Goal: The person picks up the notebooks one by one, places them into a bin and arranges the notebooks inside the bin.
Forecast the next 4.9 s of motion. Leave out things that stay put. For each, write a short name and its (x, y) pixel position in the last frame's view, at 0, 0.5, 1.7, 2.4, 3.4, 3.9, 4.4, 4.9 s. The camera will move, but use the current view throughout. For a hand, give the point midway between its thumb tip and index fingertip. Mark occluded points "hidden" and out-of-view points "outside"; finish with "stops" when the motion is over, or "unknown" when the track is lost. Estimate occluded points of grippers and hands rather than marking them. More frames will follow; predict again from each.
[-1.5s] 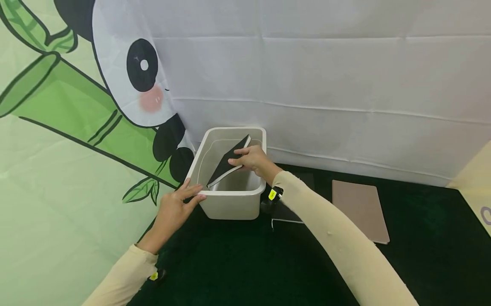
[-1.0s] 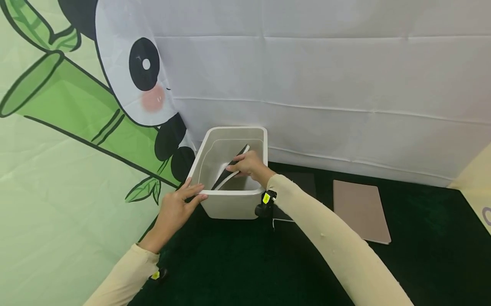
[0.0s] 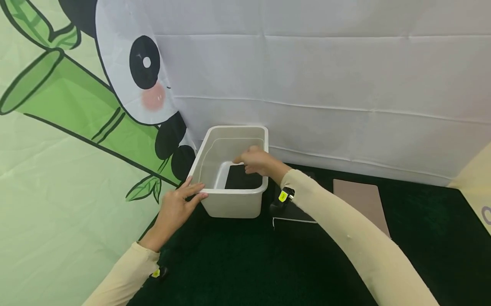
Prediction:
pinkish-brown notebook: (363, 204) (363, 204) (363, 204) (363, 204) (363, 204) (363, 204) (359, 225) (361, 219)
right hand: (230, 159) (262, 140) (348, 193) (364, 219) (363, 225) (363, 228) (363, 227) (365, 223)

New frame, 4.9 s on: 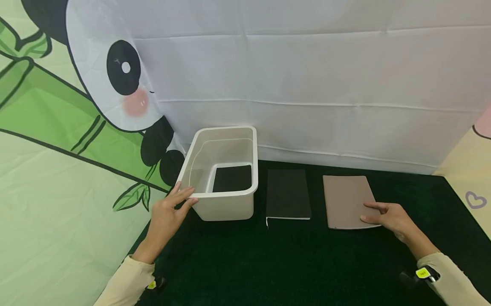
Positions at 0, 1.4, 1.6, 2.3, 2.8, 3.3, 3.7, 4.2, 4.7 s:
pinkish-brown notebook: (350, 201) (342, 183) (337, 178) (311, 158) (285, 140) (254, 139) (232, 145) (224, 148) (219, 153)
right hand: (356, 210) (353, 188) (349, 182) (325, 161) (297, 140) (266, 141) (242, 143) (229, 145) (220, 149)

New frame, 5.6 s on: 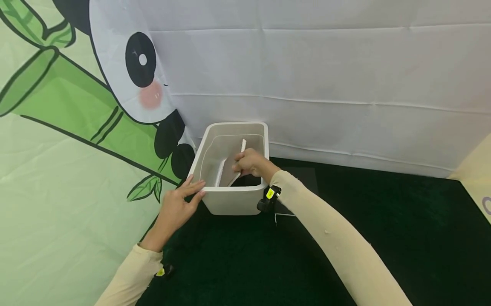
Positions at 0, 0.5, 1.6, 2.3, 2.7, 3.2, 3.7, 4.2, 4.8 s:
black notebook: (305, 179) (305, 179) (305, 179) (305, 179) (305, 179) (305, 179) (305, 179) (296, 190) (296, 190)
right hand: (226, 163) (232, 152) (293, 165) (304, 187) (302, 194) (301, 197) stops

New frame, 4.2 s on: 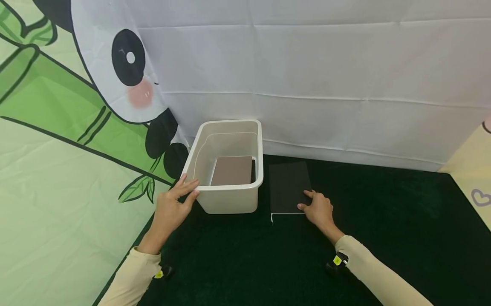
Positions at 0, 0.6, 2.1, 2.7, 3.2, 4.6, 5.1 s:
black notebook: (290, 188) (289, 189) (292, 189) (302, 172) (309, 155) (237, 137) (228, 143)
right hand: (295, 196) (295, 196) (309, 190) (317, 174) (317, 158) (256, 136) (239, 142)

